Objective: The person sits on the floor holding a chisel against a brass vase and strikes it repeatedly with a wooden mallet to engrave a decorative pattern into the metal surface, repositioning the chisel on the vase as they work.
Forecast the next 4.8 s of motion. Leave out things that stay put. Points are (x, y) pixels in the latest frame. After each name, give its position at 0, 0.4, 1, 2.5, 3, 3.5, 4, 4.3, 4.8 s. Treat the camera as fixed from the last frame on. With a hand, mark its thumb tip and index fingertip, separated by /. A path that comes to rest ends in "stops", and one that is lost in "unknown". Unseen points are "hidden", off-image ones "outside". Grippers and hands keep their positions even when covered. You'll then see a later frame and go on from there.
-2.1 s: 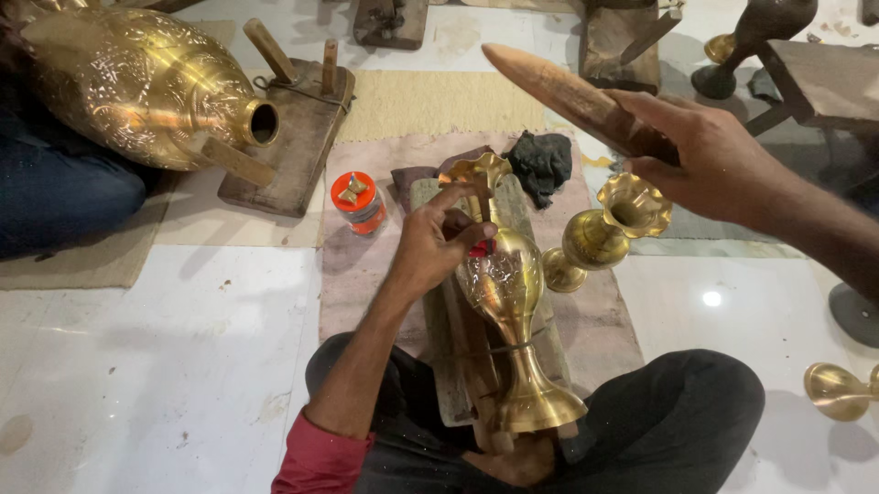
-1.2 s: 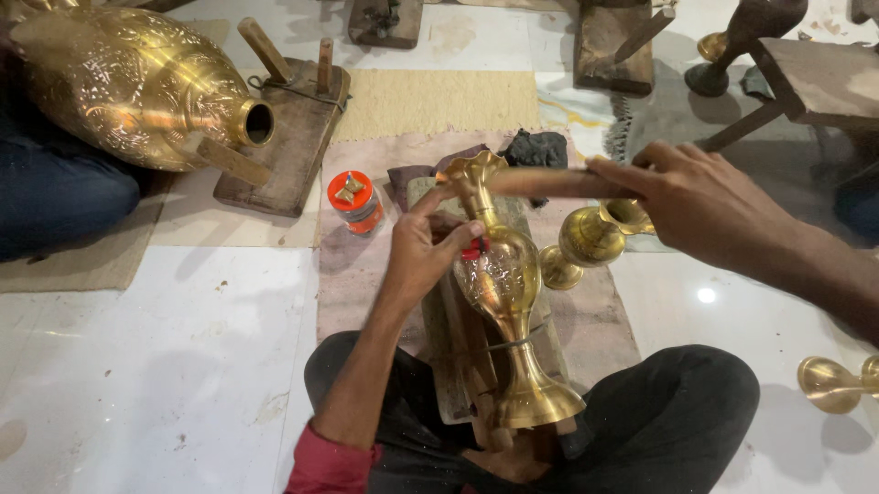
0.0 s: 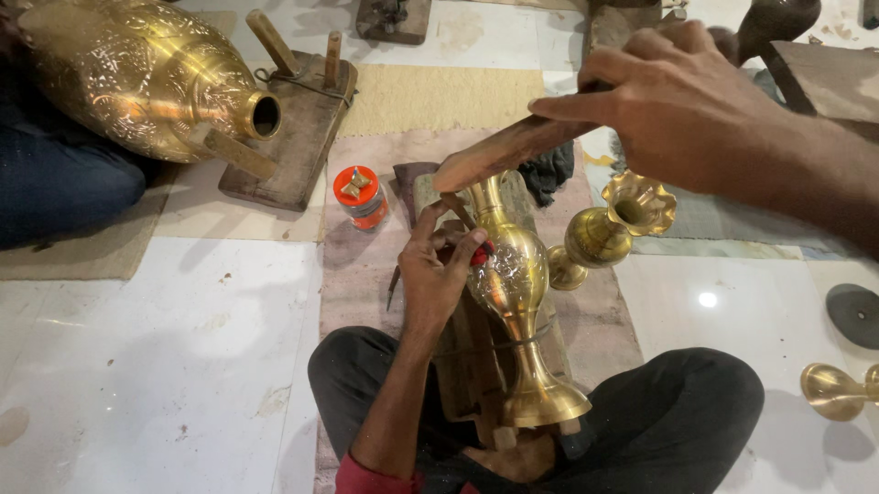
wooden stick mallet: (570, 117) (569, 127) (560, 127) (571, 172) (500, 128) (507, 129) (531, 134) (503, 135) (531, 141)
left hand: (483, 232)/(457, 199) (484, 235)/(461, 200) (484, 236)/(467, 198) (470, 244)/(438, 212) (471, 246)/(434, 216) (471, 245)/(437, 214) (474, 245)/(441, 212) stops
right hand: (627, 128)/(534, 102) (629, 133)/(542, 109) (605, 154)/(551, 113) (612, 183)/(552, 149) (558, 147)/(482, 100) (581, 133)/(481, 111) (584, 138)/(486, 127) (553, 148)/(480, 108) (594, 135)/(499, 130)

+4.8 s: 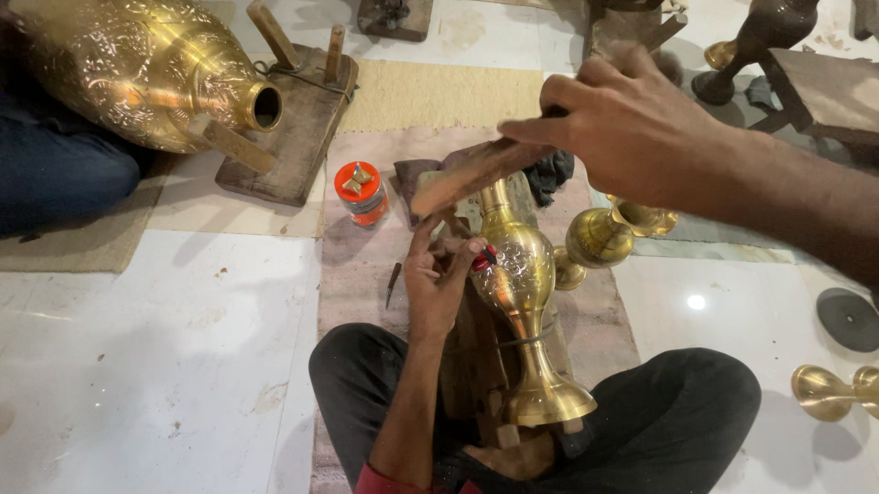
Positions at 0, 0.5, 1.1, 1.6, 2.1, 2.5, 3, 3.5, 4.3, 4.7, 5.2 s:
wooden stick mallet: (536, 140) (580, 138) (570, 175) (493, 156) (470, 168) (483, 160) (461, 173) (499, 140) (540, 191) (529, 167) (497, 190)
small chisel with red wrap: (464, 236) (462, 234) (455, 264) (456, 266) (455, 265) (456, 263) (457, 261) (457, 258) (464, 275) stops
left hand: (475, 244)/(448, 207) (471, 241)/(450, 208) (477, 268)/(441, 253) (474, 266)/(435, 250) (473, 266)/(436, 248) (476, 266)/(440, 248) (476, 264)/(441, 244) (475, 262)/(444, 240) (482, 276)/(442, 263) (482, 276)/(453, 272) (482, 275)/(450, 268)
right hand: (598, 135)/(504, 128) (619, 158)/(532, 133) (605, 200)/(523, 170) (534, 201)/(447, 185) (513, 203)/(414, 186) (528, 206)/(443, 180) (515, 197)/(410, 164) (534, 189)/(465, 154) (570, 219)/(495, 187) (559, 205)/(488, 165) (525, 236)/(452, 208)

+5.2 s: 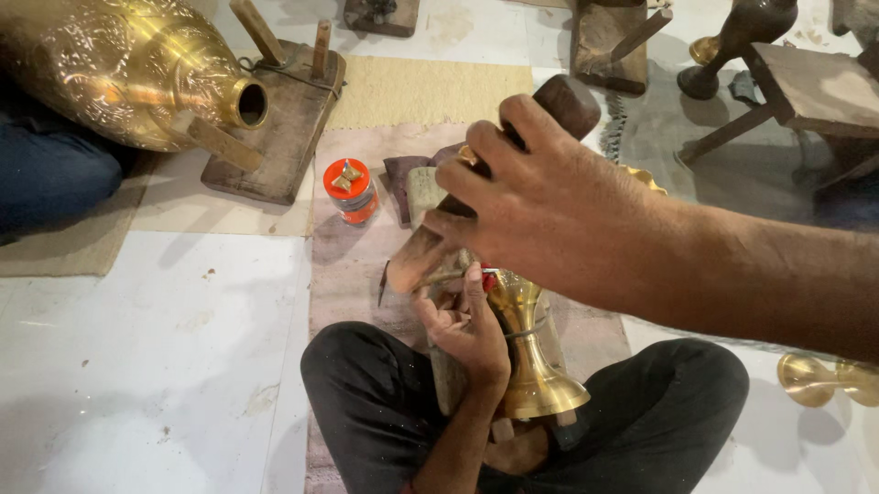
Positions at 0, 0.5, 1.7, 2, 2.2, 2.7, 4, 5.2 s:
wooden stick mallet: (488, 185) (465, 207) (497, 180) (447, 214) (461, 210) (572, 230) (589, 267) (585, 206)
small chisel with red wrap: (455, 274) (455, 273) (455, 270) (455, 268) (455, 266) (396, 264) (451, 276) (451, 279)
left hand: (474, 272)/(442, 264) (476, 275)/(440, 265) (474, 271)/(436, 254) (473, 271)/(436, 252) (471, 271)/(432, 250) (411, 268)/(374, 247) (471, 280)/(452, 267) (469, 277)/(447, 268)
right hand: (517, 231)/(443, 204) (500, 242)/(411, 222) (527, 225)/(456, 194) (517, 228)/(419, 190) (517, 229)/(436, 186) (610, 252)/(575, 213) (630, 294)/(597, 258) (575, 246)/(515, 217)

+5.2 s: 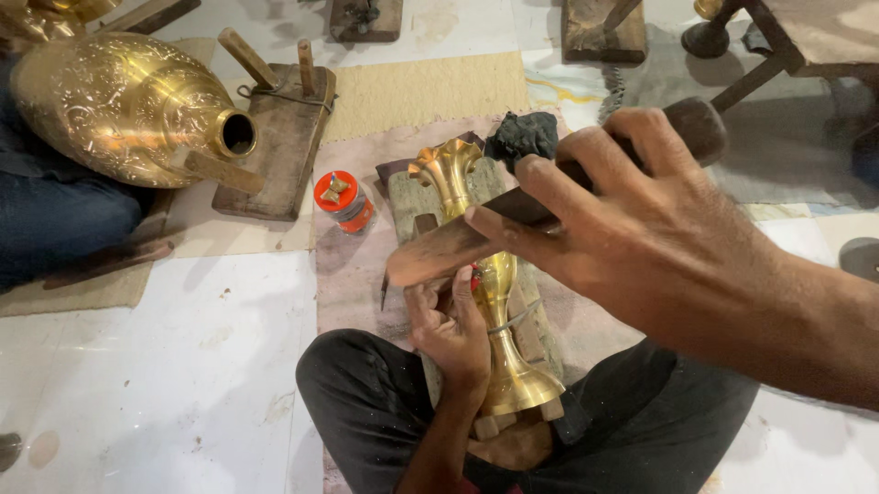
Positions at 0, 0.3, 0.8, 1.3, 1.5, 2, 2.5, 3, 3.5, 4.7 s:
wooden stick mallet: (552, 195) (501, 223) (573, 194) (547, 212) (592, 198) (568, 194) (513, 187) (477, 200) (484, 209) (578, 211)
small chisel with red wrap: (448, 279) (448, 279) (449, 278) (448, 277) (447, 275) (444, 274) (448, 276) (447, 275) (448, 270) (420, 263)
left hand: (466, 275)/(443, 268) (466, 272)/(457, 269) (465, 274)/(447, 263) (464, 274)/(432, 249) (463, 274)/(431, 251) (460, 272)/(424, 256) (460, 272)/(420, 264) (463, 275)/(424, 262) (465, 274)/(425, 256) (436, 267)/(399, 246)
right hand: (548, 237)/(481, 214) (575, 243)/(478, 214) (565, 234)/(494, 207) (575, 252)/(505, 218) (604, 239)/(542, 195) (591, 220)/(521, 185) (516, 233)/(439, 203) (500, 242)/(425, 209) (521, 240)/(438, 199) (622, 229)/(563, 197)

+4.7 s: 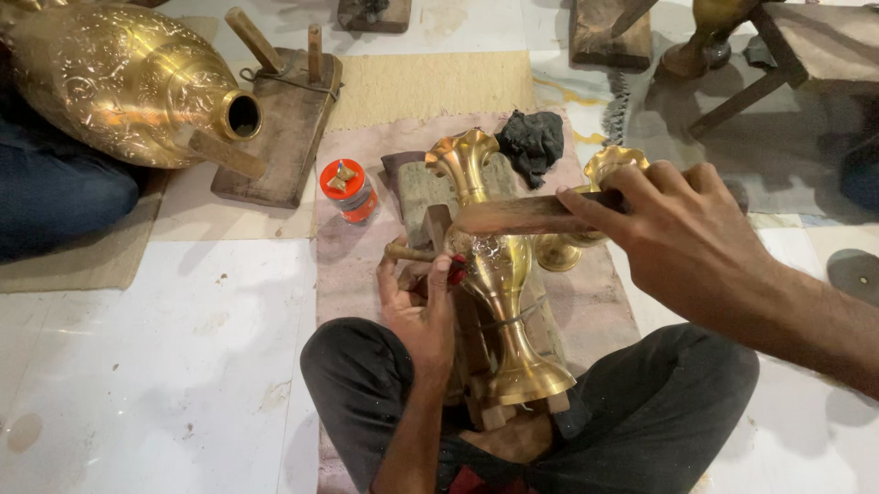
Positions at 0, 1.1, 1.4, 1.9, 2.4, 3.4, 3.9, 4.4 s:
wooden stick mallet: (584, 210) (534, 219) (528, 218) (524, 217) (602, 253) (562, 191) (439, 184) (416, 201)
small chisel with red wrap: (423, 255) (431, 183) (429, 183) (423, 199) (422, 192) (442, 260) stops
left hand: (440, 260)/(402, 238) (439, 179)/(430, 177) (436, 180)/(428, 175) (427, 195)/(422, 188) (438, 206)/(424, 180) (468, 258)/(440, 253) (468, 258)/(446, 252) (466, 260)/(429, 243)
right hand: (626, 229)/(569, 196) (522, 247)/(519, 223) (512, 263)/(512, 224) (491, 271)/(511, 217) (593, 276)/(597, 251) (601, 181)/(604, 167) (524, 184)/(484, 149) (496, 180)/(469, 161)

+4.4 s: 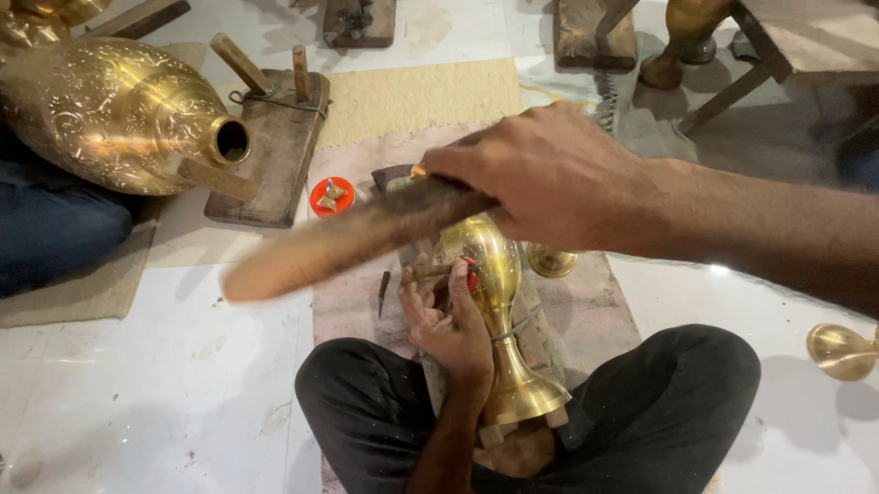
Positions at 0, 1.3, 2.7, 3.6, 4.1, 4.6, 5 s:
wooden stick mallet: (405, 217) (436, 202) (489, 196) (412, 215) (458, 202) (460, 204) (491, 193)
left hand: (460, 272)/(422, 257) (460, 272)/(444, 258) (458, 271)/(438, 247) (460, 282)/(429, 272) (462, 278)/(432, 267) stops
right hand: (484, 192)/(456, 174) (500, 198)/(458, 163) (538, 192)/(520, 161) (500, 214)/(414, 186) (507, 222)/(412, 211) (514, 222)/(419, 209) (517, 226)/(429, 200)

